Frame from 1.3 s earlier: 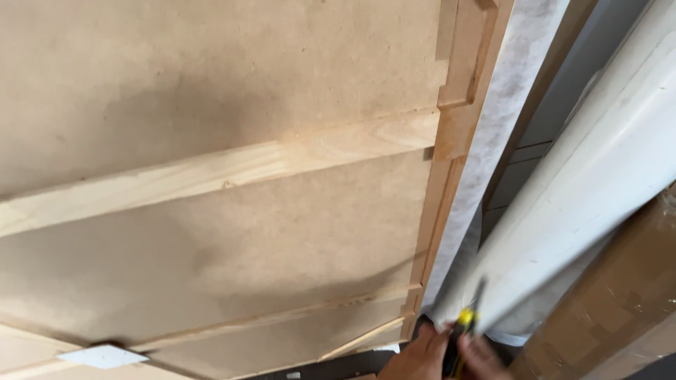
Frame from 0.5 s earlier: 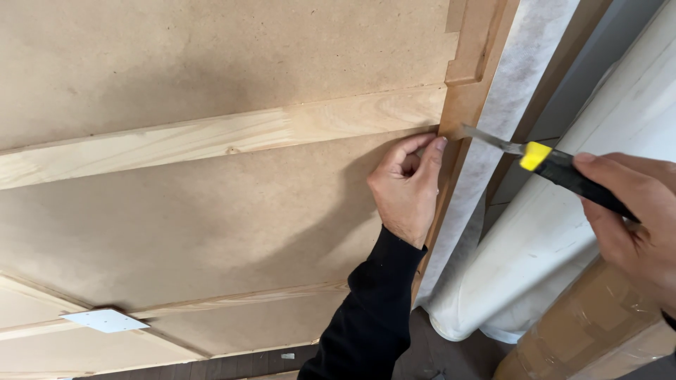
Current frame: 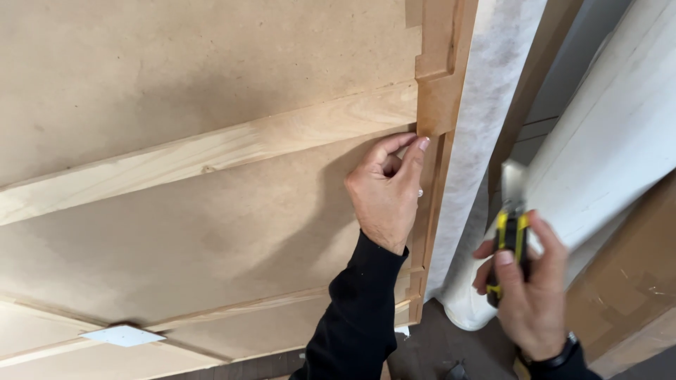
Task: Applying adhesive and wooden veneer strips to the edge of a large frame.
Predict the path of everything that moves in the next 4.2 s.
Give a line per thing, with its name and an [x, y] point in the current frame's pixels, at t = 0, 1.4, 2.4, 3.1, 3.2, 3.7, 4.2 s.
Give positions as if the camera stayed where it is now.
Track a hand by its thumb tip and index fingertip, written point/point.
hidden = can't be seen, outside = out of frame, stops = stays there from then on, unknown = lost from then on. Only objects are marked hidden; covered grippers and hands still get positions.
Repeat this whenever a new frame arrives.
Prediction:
yellow and black utility knife: [509, 241] [524, 69] [488, 49] [478, 43] [476, 40] [475, 31] hidden
left hand: [423, 143]/[414, 138] [419, 141]/[415, 149] [416, 141]/[410, 144] [417, 143]/[411, 144] [417, 143]/[410, 144] [418, 145]/[411, 143] [401, 212]/[406, 210]
right hand: [504, 254]/[530, 216] [468, 97]/[474, 93] [442, 86]/[499, 87] [437, 62]/[484, 65] [436, 60]/[485, 66] [443, 38]/[480, 34] unknown

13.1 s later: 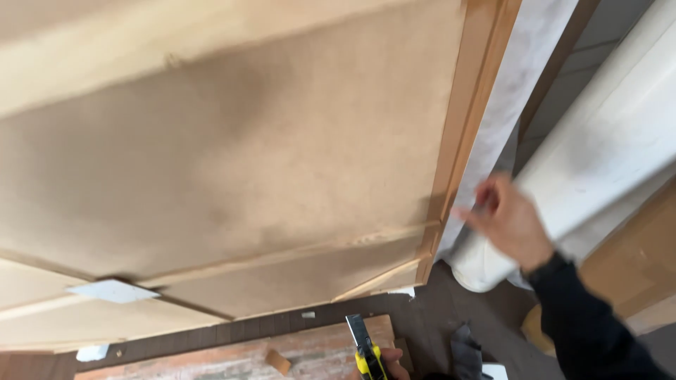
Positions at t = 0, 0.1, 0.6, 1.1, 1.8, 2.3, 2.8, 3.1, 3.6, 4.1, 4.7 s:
yellow and black utility knife: hidden [373, 361] outside outside [422, 328] [429, 328] [430, 326] [430, 321] [337, 328] stops
short brown veneer strip: [278, 362] [278, 362] [278, 362] [278, 362] [278, 362] [278, 362] [214, 359] [245, 353] outside outside [287, 319]
black foam brush with wooden handle: hidden hidden outside outside outside outside outside outside outside outside [370, 298]
right hand: [457, 213]/[479, 197] [452, 266]/[463, 256] outside outside [451, 346]/[468, 353] [461, 341]/[477, 339] [460, 337]/[476, 333] [459, 332]/[475, 332] outside/[322, 371] [303, 369]/[298, 363] [374, 302]/[372, 295]

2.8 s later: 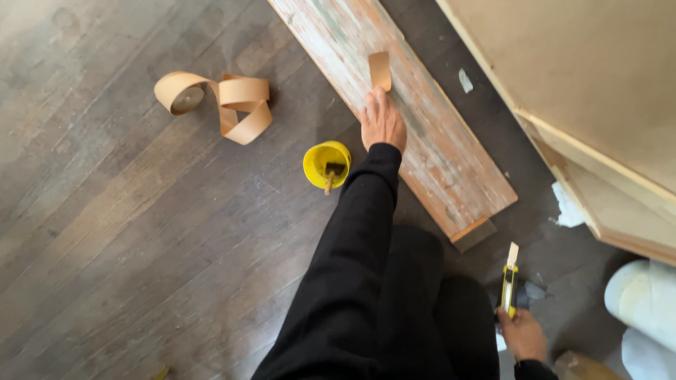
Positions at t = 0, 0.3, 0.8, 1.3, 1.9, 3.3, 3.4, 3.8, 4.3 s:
short brown veneer strip: [380, 72] [429, 130] [359, 205] [365, 226] [473, 135] [450, 146] [449, 144] [443, 139] [443, 139]
black foam brush with wooden handle: [332, 176] [332, 176] [332, 176] [368, 184] [514, 206] [455, 149] [452, 162] [504, 178] [456, 145]
left hand: [391, 110]/[381, 92] [431, 146]/[433, 131] [316, 212]/[311, 204] [328, 241]/[317, 244] [435, 131]/[435, 128] [419, 126]/[427, 127] [421, 126]/[429, 128] [421, 121]/[428, 117] [432, 196]/[431, 188]
right hand: [503, 310]/[512, 319] [508, 307]/[514, 319] [398, 236]/[402, 205] [402, 191]/[406, 182] [539, 235]/[549, 228] [483, 161]/[474, 151] [476, 173]/[469, 165] [524, 181]/[527, 176] [458, 126]/[473, 132]

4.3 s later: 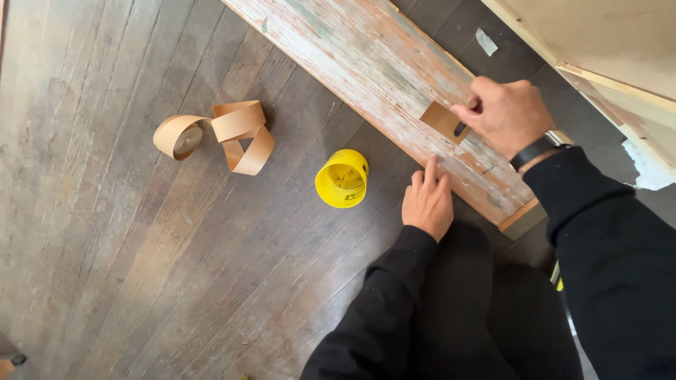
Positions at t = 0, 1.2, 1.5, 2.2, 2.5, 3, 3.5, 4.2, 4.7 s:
short brown veneer strip: [445, 121] [445, 121] [445, 121] [430, 122] [442, 127] outside outside outside hidden
black foam brush with wooden handle: [466, 119] [387, 137] [345, 186] [332, 199] [332, 199] [332, 199] [332, 199] hidden hidden
left hand: [445, 188]/[443, 180] [361, 233]/[313, 210] [359, 231]/[311, 208] [356, 237]/[311, 216] [356, 238]/[310, 218] [343, 272]/[330, 258] outside outside unknown
right hand: [458, 105]/[478, 108] [407, 148]/[409, 144] [366, 193]/[370, 191] [438, 105]/[440, 110] [447, 107]/[450, 113] outside outside outside outside

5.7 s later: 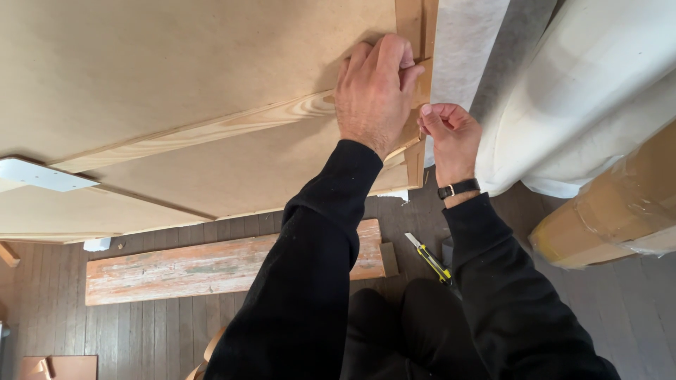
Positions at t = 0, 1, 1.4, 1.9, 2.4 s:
left hand: [411, 68]/[401, 63] [399, 147]/[416, 126] [382, 145]/[401, 123] [381, 136]/[393, 115] [373, 138]/[398, 103]

